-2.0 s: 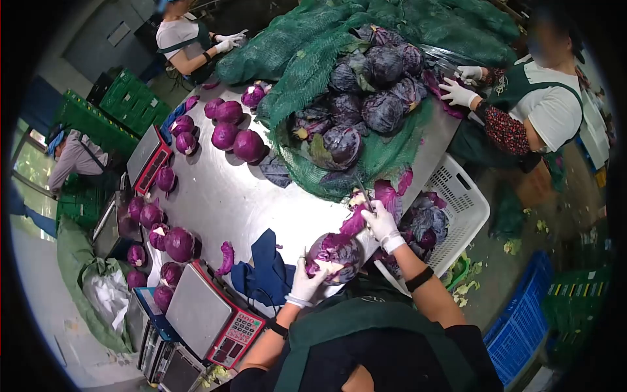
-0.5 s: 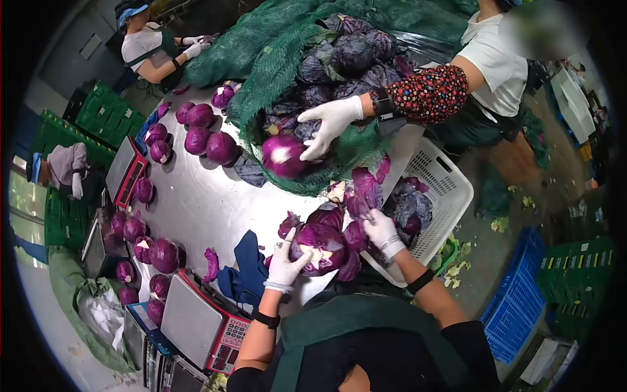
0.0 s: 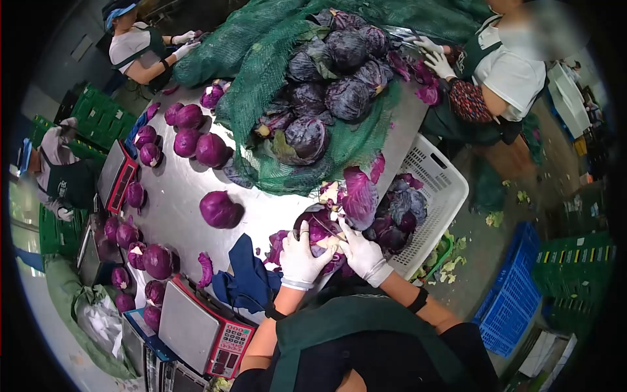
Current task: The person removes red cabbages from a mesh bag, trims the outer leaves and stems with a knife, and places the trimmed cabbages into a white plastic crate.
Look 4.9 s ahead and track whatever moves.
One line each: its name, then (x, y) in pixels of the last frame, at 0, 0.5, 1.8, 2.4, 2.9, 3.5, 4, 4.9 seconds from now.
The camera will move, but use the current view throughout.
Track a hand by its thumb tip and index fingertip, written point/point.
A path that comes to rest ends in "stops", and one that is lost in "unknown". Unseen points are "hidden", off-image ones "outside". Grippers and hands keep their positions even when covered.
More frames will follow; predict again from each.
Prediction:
large red cabbage: (318, 233) (312, 251) (310, 240) (309, 239) (310, 235) (305, 240) (313, 235) (323, 244)
knife: (329, 230) (348, 204) hidden (334, 204) (327, 217) (336, 193) (320, 224) (312, 217)
left hand: (334, 249)/(304, 222) (315, 264)/(284, 244) (300, 232)/(285, 218) (294, 252)/(279, 241) (330, 247)/(292, 217) (314, 263)/(278, 237) (329, 251)/(291, 228) (329, 267)/(314, 225)
right hand: (343, 243)/(344, 220) (341, 228)/(352, 211) (344, 267)/(345, 260) (334, 226)/(330, 219) (331, 232)/(332, 204) (333, 213)/(333, 191) (328, 232)/(332, 209) (333, 203)/(335, 197)

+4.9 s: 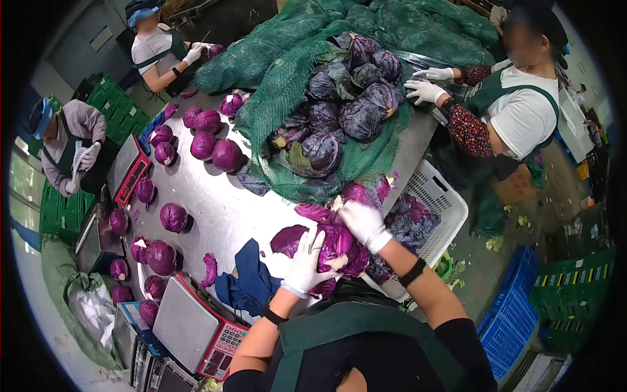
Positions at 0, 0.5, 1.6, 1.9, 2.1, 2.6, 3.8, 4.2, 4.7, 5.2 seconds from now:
large red cabbage: (332, 249) (321, 247) (178, 235) (176, 225) stops
red cabbage: (319, 154) (319, 154) (319, 154) (319, 154) (319, 154) (319, 154) (341, 180) (323, 251) (325, 252) (321, 248)
knife: (322, 225) (318, 220) (406, 186) (343, 157) (350, 174) (403, 158) (370, 179) hidden hidden hidden
blue cloth: (247, 281) (247, 281) (247, 281) (247, 281) (247, 282) (338, 253) hidden hidden (211, 287) (211, 287)
left hand: (333, 274)/(323, 232) (338, 267)/(312, 237) (186, 240)/(202, 227) (238, 233)/(228, 226) (274, 287)/(244, 273) (338, 263)/(347, 252) (322, 189)/(313, 170) (335, 266)/(335, 229) (339, 267)/(312, 237) (333, 257)/(300, 235)
right hand: (342, 213)/(344, 208) (322, 253)/(330, 211) (396, 197)/(395, 187) (342, 176)/(338, 165) (348, 189)/(343, 185) (396, 171)/(390, 169) (357, 187)/(360, 173) (335, 261)/(330, 226) (356, 219)/(361, 216) (364, 258)/(362, 239)

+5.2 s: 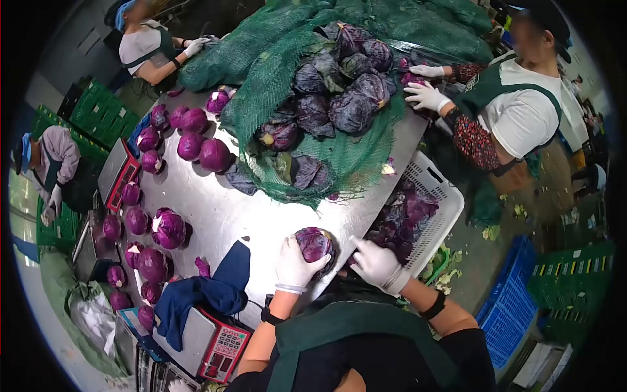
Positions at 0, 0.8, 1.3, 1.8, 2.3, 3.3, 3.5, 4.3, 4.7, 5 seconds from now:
red cabbage: (313, 248) (301, 260) (308, 258) (296, 262) (298, 263) (303, 252) (311, 246) (321, 245) (298, 273) (317, 273)
knife: hidden (323, 238) (305, 245) (312, 241) (329, 212) (314, 237) (320, 218) hidden hidden hidden
left hand: (325, 258)/(291, 236) (305, 276)/(279, 244) (315, 263)/(295, 234) (293, 270)/(275, 250) (292, 274)/(277, 253) (311, 253)/(279, 243) (313, 247)/(283, 233) (335, 253)/(302, 227) (298, 287)/(273, 252) (327, 293)/(305, 254)
right hand: (358, 258)/(355, 239) (328, 257)/(326, 239) (318, 254)/(312, 234) (316, 253)/(313, 228) (327, 220)/(326, 221) (318, 249)/(319, 230) (327, 228)/(327, 222) (335, 229)/(337, 224) (351, 240)/(352, 234) (332, 267)/(338, 258)

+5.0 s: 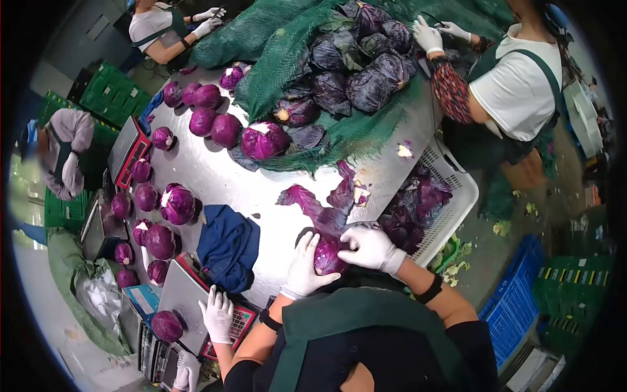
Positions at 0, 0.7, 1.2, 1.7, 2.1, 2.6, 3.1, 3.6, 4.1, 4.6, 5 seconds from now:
red cabbage: (327, 255) (288, 247) (317, 233) (321, 225) (325, 239) (316, 236) (321, 239) (310, 242) (317, 232) (316, 238) (324, 237)
knife: hidden hidden (314, 229) (332, 183) (322, 189) (326, 217) (343, 198) (333, 205) (319, 213) (323, 217) (327, 220)
left hand: (336, 276)/(316, 234) (281, 250)/(269, 233) (299, 234)/(327, 244) (331, 244)/(300, 210) (335, 257)/(315, 222) (325, 248)/(301, 219) (322, 239)/(308, 217) (300, 244)/(291, 232) (318, 221)/(297, 213) (315, 243)/(296, 219) (336, 255)/(309, 217)
right hand: (344, 250)/(350, 240) (351, 222)/(355, 223) (330, 242)/(332, 211) (336, 198)/(336, 192) (326, 212)/(331, 203) (326, 244)/(334, 230) (347, 213)/(351, 210) (315, 224)/(320, 220) (334, 229)/(339, 208) (357, 202)/(355, 207) (334, 233)/(335, 206)

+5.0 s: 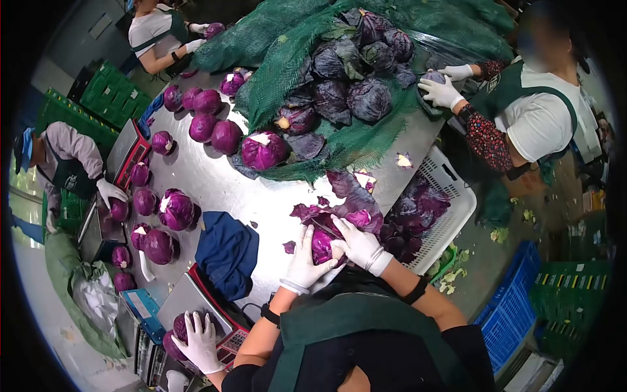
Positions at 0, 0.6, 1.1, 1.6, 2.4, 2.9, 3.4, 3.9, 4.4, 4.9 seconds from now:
red cabbage: (323, 246) (321, 242) (319, 239) (326, 252) (322, 247) (321, 247) (319, 243) (323, 240) (304, 235) (277, 237)
knife: (326, 229) (330, 224) (330, 217) (364, 182) hidden hidden hidden (343, 220) (348, 202) (304, 207)
left hand: (335, 263)/(308, 226) (327, 256)/(305, 221) (329, 250)/(305, 223) (327, 273)/(314, 234) (335, 257)/(300, 236) (336, 255)/(300, 236) (336, 254)/(298, 238) (332, 252)/(294, 235) (317, 245)/(279, 224) (249, 240)/(273, 226)
right hand: (333, 242)/(335, 215) (336, 240)/(339, 209) (336, 230)/(337, 205) (361, 194)/(364, 194) (337, 240)/(343, 221) (339, 240)/(340, 223) (339, 240)/(346, 221) (347, 232)/(346, 223) (343, 221)/(345, 224) (302, 220)/(299, 212)

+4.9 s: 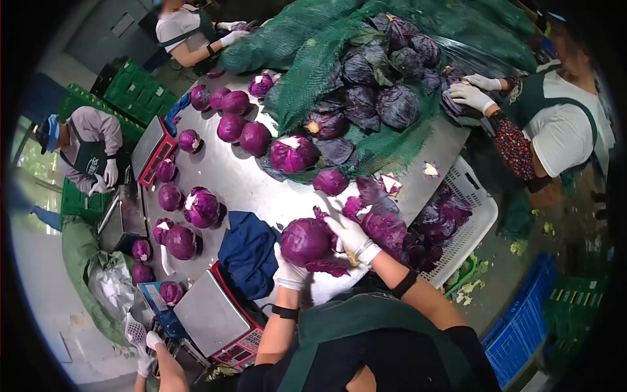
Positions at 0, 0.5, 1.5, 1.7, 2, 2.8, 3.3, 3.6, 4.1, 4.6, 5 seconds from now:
red cabbage: (306, 242) (303, 228) (138, 207) stops
red cabbage: (293, 154) (293, 154) (286, 151) (282, 149) (265, 165) (174, 168) stops
dark leafy red cabbage: (398, 106) (398, 106) (398, 106) (398, 106) (398, 106) (398, 104) (404, 113) (404, 113) (401, 113) (366, 171) (319, 243)
knife: (331, 212) (337, 237) (373, 194) (359, 196) (375, 201) (387, 207) (397, 212) (435, 157) (412, 156) (393, 156) (373, 230)
cupped purple cabbage leaf: (330, 181) (330, 181) (330, 181) (330, 181) (330, 181) (330, 181) (330, 181) (330, 181) (330, 181) (330, 181) (380, 251)
left hand: (274, 242)/(299, 229) (276, 232)/(302, 220) (304, 158)/(268, 137) (302, 160)/(265, 139) (252, 176)/(258, 164) (377, 231)/(376, 208) (337, 169)/(336, 164) (395, 210)/(393, 190) (363, 174)/(361, 162) (358, 182)/(339, 160) (322, 240)/(304, 216)
right hand: (329, 224)/(326, 216) (336, 248)/(338, 236) (373, 213)/(374, 204) (360, 213)/(359, 203) (376, 217)/(377, 211) (403, 132)/(407, 128) (391, 226)/(393, 218) (432, 182)/(439, 161) (398, 143)/(405, 116) (386, 166)/(383, 163) (378, 246)/(375, 237)

